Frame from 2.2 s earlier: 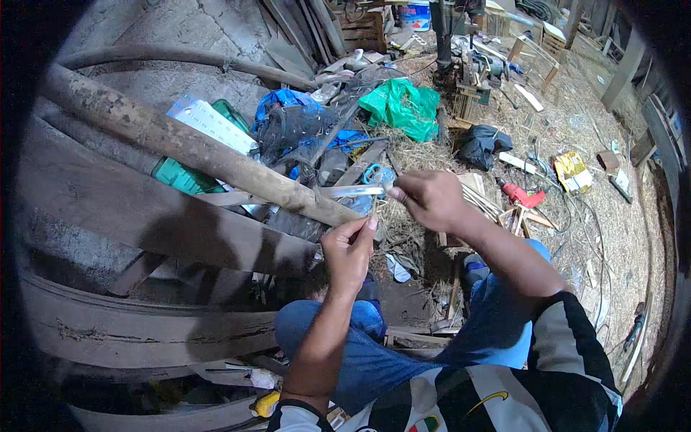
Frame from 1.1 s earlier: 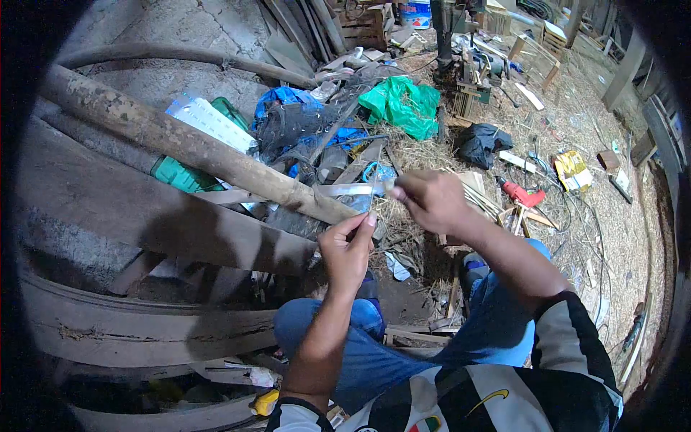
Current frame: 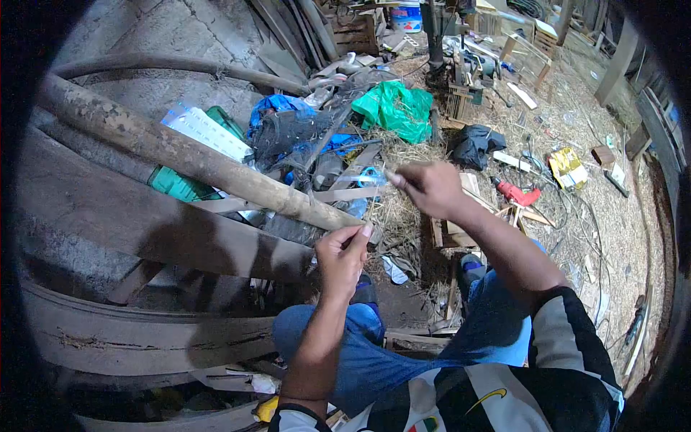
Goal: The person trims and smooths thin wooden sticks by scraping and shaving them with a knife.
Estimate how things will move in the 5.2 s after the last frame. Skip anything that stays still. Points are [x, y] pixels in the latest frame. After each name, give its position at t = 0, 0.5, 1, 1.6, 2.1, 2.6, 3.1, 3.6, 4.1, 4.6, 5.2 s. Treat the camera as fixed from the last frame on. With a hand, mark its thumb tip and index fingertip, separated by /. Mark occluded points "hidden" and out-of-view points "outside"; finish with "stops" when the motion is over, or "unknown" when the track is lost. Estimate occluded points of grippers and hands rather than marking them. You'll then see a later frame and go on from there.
knife with dark handle: [383, 178] [373, 200] [376, 192] [412, 142] [419, 141] [407, 139] [363, 219] [368, 212] [366, 217] [371, 192] [367, 206]
thin wooden stick: [370, 214] [370, 214] [371, 215] [390, 224] [394, 217] [390, 212] [358, 201] [359, 201] [363, 205] [370, 210] [362, 202]
left hand: [368, 227]/[371, 230] [369, 225]/[374, 222] [369, 226]/[373, 222] [385, 232]/[395, 235] [384, 232]/[399, 236] [381, 235]/[391, 231] [353, 229]/[363, 223] [352, 230]/[358, 219] [357, 231]/[364, 225] [362, 229]/[370, 224] [362, 228]/[362, 218]
right hand: [394, 176]/[405, 176] [388, 203]/[398, 201] [390, 189]/[401, 191] [400, 161]/[402, 179] [402, 159]/[405, 176] [403, 154]/[409, 173] [383, 221]/[390, 212] [388, 213]/[396, 204] [382, 220]/[389, 214] [388, 192]/[399, 194] [387, 208]/[397, 203]

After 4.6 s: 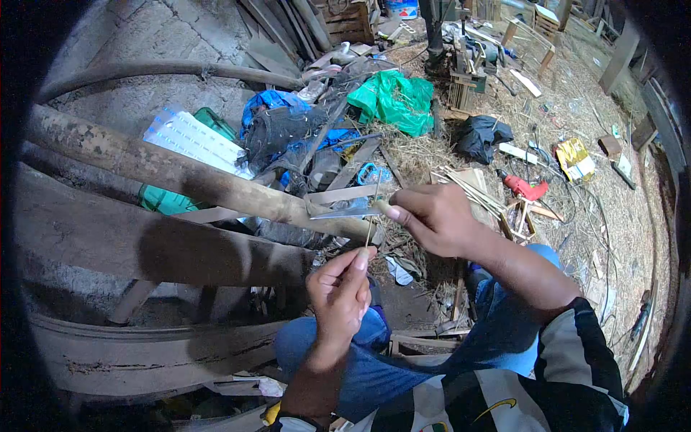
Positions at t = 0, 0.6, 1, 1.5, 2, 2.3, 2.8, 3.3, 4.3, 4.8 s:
knife with dark handle: [370, 211] [366, 230] [372, 218] [368, 227] [381, 194] [377, 208] [373, 214] [375, 202] [411, 154] [372, 222]
thin wooden stick: [369, 232] [360, 223] [360, 226] [366, 226] [369, 230] [370, 231] [370, 232] [368, 233] [391, 241] [363, 232]
left hand: [361, 255]/[371, 248] [361, 254]/[360, 242] [363, 256]/[362, 247] [367, 255]/[363, 244] [369, 253]/[366, 242] [370, 252]/[367, 242] [368, 251]/[367, 239] [367, 250]/[369, 239] [389, 250]/[391, 242] [364, 251]/[365, 237]
right hand: [391, 211]/[403, 211] [390, 232]/[400, 224] [393, 224]/[402, 214] [389, 226]/[400, 220] [397, 199]/[411, 201] [392, 213]/[406, 208] [395, 210]/[404, 206] [397, 200]/[408, 197] [396, 180]/[400, 192] [392, 222]/[397, 211]

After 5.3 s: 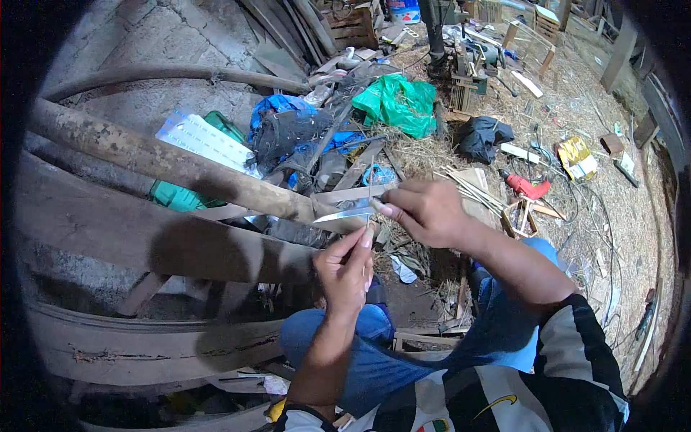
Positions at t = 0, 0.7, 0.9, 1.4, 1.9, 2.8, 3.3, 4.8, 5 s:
knife with dark handle: [369, 210] [397, 148] [379, 187] [368, 218] [375, 193] [402, 159] [369, 213] [369, 218] [376, 202]
thin wooden stick: [368, 221] [371, 226] [363, 232] [365, 230] [367, 240] [383, 241] [365, 249] stops
left hand: [367, 235]/[369, 224] [368, 238]/[373, 230] [362, 233]/[370, 225] [362, 233]/[374, 227] [366, 237]/[375, 229] [383, 233]/[390, 227] [367, 231]/[375, 224] stops
right hand: [389, 204]/[395, 197] [408, 153]/[410, 152] [393, 193]/[401, 195] [384, 222]/[394, 215] [389, 196]/[400, 199] [398, 176]/[408, 180] [388, 212]/[401, 206] [387, 220]/[396, 209] [392, 209]/[402, 201]

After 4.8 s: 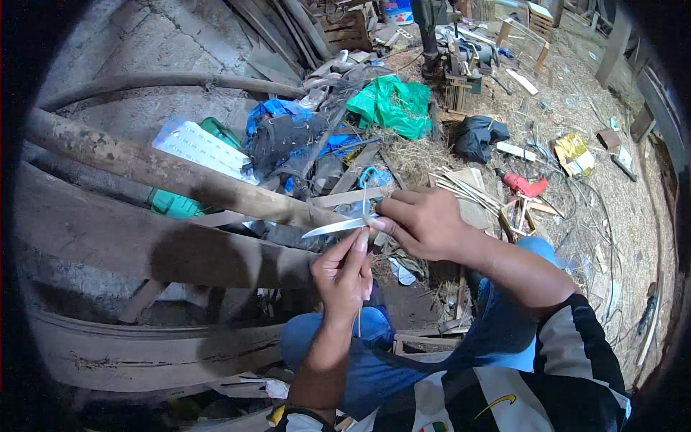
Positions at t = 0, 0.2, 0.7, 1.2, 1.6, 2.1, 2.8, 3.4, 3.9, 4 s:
knife with dark handle: [362, 222] [368, 206] [366, 201] [367, 193] [381, 180] [384, 175] [403, 151] [362, 226] [385, 177] [366, 220]
thin wooden stick: [362, 255] [360, 256] [360, 258] [360, 257] [357, 259] [360, 257] [377, 257] [360, 237] stops
left hand: [361, 241]/[367, 228] [361, 239]/[365, 225] [363, 240]/[365, 228] [363, 237]/[368, 226] [356, 238]/[366, 227] [360, 240]/[373, 230] [378, 244]/[392, 240] [354, 237]/[368, 234] [357, 239]/[367, 235] [359, 240]/[367, 235]
right hand: [379, 224]/[389, 212] [384, 213]/[395, 204] [382, 202]/[391, 198] [388, 196]/[397, 194] [391, 182]/[406, 187] [394, 185]/[402, 183] [392, 173]/[396, 181] [381, 227]/[390, 218] [398, 186]/[409, 184] [387, 210]/[399, 206]

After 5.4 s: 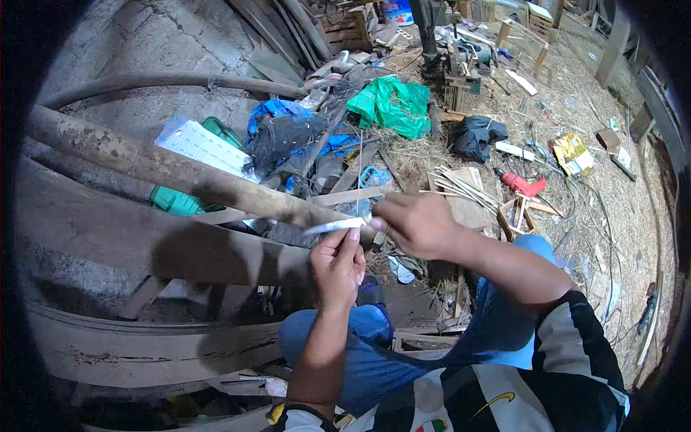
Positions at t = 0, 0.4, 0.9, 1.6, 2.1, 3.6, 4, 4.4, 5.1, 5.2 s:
knife with dark handle: [361, 221] [363, 216] [377, 174] [366, 202] [374, 197] [374, 190] [354, 221] [361, 217] [372, 182] [362, 216]
thin wooden stick: [357, 211] [355, 209] [364, 215] [366, 214] [344, 214] [320, 240] [349, 237] [353, 245] [358, 248] [358, 249]
left hand: [356, 231]/[363, 224] [354, 229]/[360, 223] [361, 232]/[368, 226] [362, 233]/[368, 227] [348, 224]/[354, 219] [313, 230]/[308, 216] [346, 240]/[350, 223] [351, 244]/[357, 228] [355, 237]/[368, 228] [356, 238]/[368, 228]
right hand: [379, 219]/[386, 209] [376, 221]/[387, 214] [391, 185]/[398, 180] [385, 194]/[390, 187] [369, 213]/[365, 222] [373, 204]/[368, 214] [373, 226]/[378, 212] [379, 215]/[384, 204] [388, 190]/[394, 185] [377, 216]/[384, 209]

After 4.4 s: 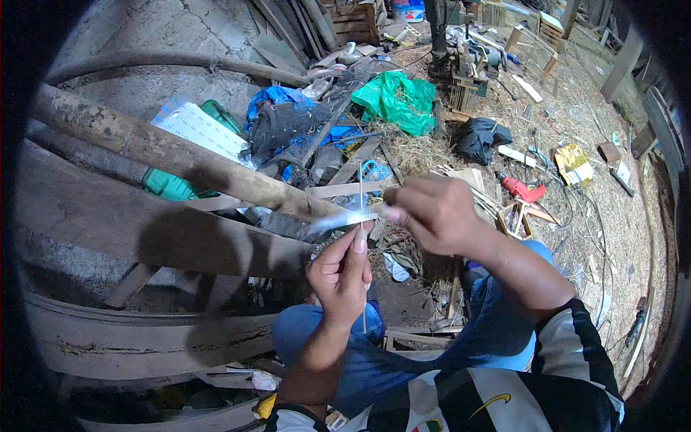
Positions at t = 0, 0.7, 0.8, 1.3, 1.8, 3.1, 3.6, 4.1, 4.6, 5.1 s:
knife with dark handle: [373, 213] [384, 176] [373, 213] [373, 213] [377, 193] [372, 209] [374, 193] [374, 202] [375, 195] [383, 181]
left hand: [360, 241]/[366, 225] [364, 234]/[377, 225] [365, 235]/[378, 226] [368, 234]/[378, 225] [367, 231]/[372, 220] [370, 233]/[369, 219] [371, 234]/[370, 219] [365, 229]/[364, 217] [370, 230]/[371, 218] [371, 230]/[371, 218]
right hand: [392, 212]/[398, 201] [401, 186]/[407, 182] [390, 213]/[396, 206] [392, 202]/[397, 196] [398, 194]/[407, 189] [390, 210]/[397, 206] [392, 198]/[402, 198] [390, 205]/[399, 199] [391, 200]/[399, 199] [396, 186]/[409, 186]

